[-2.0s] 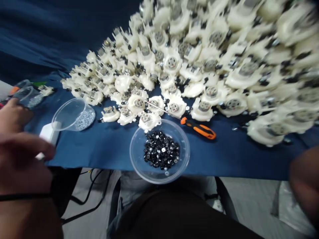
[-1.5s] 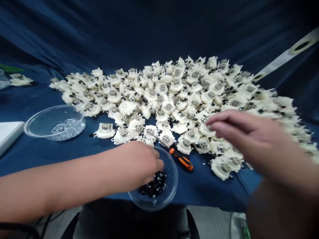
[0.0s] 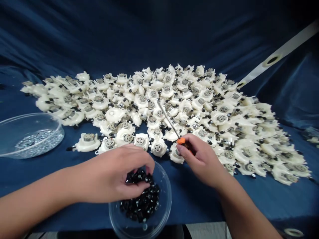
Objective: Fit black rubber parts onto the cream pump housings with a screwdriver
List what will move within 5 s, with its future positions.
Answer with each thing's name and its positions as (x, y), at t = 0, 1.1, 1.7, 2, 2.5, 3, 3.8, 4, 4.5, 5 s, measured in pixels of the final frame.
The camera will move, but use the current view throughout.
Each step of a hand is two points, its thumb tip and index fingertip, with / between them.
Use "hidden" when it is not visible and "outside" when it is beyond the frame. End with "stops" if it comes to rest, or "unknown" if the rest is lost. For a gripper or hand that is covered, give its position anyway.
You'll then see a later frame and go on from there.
orange and black screwdriver: (181, 141) (175, 147) (178, 145) (175, 146) (177, 144) (173, 148) (175, 151) (175, 152) stops
small black rubber part: hidden hidden (141, 157) (142, 156) (135, 151) (130, 147) (128, 147) stops
left hand: (146, 182)/(149, 179) (143, 183)/(153, 183) (141, 159)/(146, 156) (145, 158)/(146, 158) (135, 153)/(141, 150) (129, 150)/(138, 146) (128, 150)/(131, 146) stops
right hand: (177, 145)/(179, 149) (172, 151)/(173, 152) (175, 150)/(172, 147) (174, 151)/(169, 148) (177, 147)/(171, 139) (172, 152)/(167, 147) (174, 152)/(171, 152) (174, 154)/(172, 155) stops

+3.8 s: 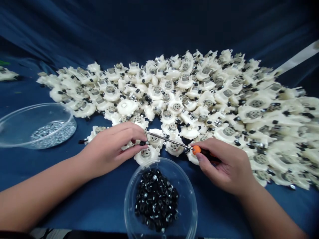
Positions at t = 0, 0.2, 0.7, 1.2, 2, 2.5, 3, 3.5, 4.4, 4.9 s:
left hand: (143, 146)/(146, 142) (140, 142)/(144, 138) (140, 143)/(144, 139) (140, 144)/(144, 140) (142, 145)/(142, 145) (143, 145)/(142, 143) (144, 144)/(140, 140) (142, 143)/(140, 140) (141, 142)/(139, 141) (141, 144)/(141, 143)

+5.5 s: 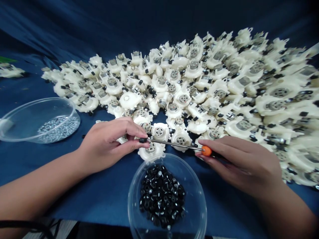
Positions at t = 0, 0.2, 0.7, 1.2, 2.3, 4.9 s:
small black rubber part: (143, 140) (143, 140) (141, 135) stops
left hand: (145, 143)/(145, 142) (148, 145)/(144, 141) (145, 139)/(143, 136) (144, 138)/(142, 136) (145, 138)/(142, 136) (152, 142)/(142, 138)
right hand: (207, 152)/(199, 145) (206, 147)/(204, 144) (207, 152)/(200, 143) (209, 148)/(202, 143) (207, 149)/(205, 148) unknown

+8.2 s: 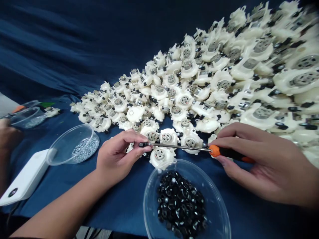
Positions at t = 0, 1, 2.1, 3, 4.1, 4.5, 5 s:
right hand: (220, 155)/(209, 150) (220, 151)/(211, 151) (219, 150)/(207, 145) (218, 153)/(201, 149) (218, 155)/(207, 152) (217, 154)/(207, 152) (214, 159)/(208, 152)

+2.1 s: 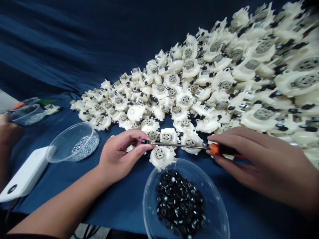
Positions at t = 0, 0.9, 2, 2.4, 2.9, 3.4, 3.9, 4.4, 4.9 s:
orange and black screwdriver: (214, 149) (213, 153) (213, 155) (213, 153) (214, 154) (214, 153) (214, 153) (211, 155) (217, 151)
left hand: (152, 145)/(149, 142) (151, 144)/(149, 142) (149, 144)/(148, 141) (150, 145)/(148, 142) (152, 147)/(151, 145) (151, 145)/(150, 143) (151, 146)/(150, 143) (153, 146)/(155, 145) (151, 144)/(153, 143)
right hand: (219, 150)/(208, 145) (218, 153)/(201, 149) (218, 155)/(207, 152) (217, 154)/(207, 151) (214, 159)/(208, 152) (218, 153)/(210, 152) (216, 153)/(209, 151) (215, 154)/(197, 150) (216, 151)/(204, 150)

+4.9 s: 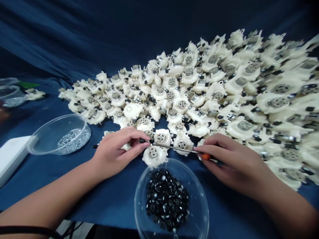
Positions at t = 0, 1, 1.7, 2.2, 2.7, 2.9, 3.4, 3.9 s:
orange and black screwdriver: (205, 155) (161, 129) (165, 132) (165, 131) (166, 131) (164, 132) stops
left hand: (147, 143)/(149, 143) (143, 135)/(143, 134) (151, 142)/(146, 137) (149, 139)/(146, 137) (147, 139)/(146, 136) (147, 139)/(146, 137) (146, 140)/(144, 140) (146, 140)/(145, 140)
right hand: (204, 154)/(194, 152) (136, 137)/(149, 138) (143, 143)/(151, 140) (141, 144)/(150, 138) (139, 142)/(151, 138) (140, 143)/(150, 140) (132, 144)/(149, 139) (134, 143)/(149, 140)

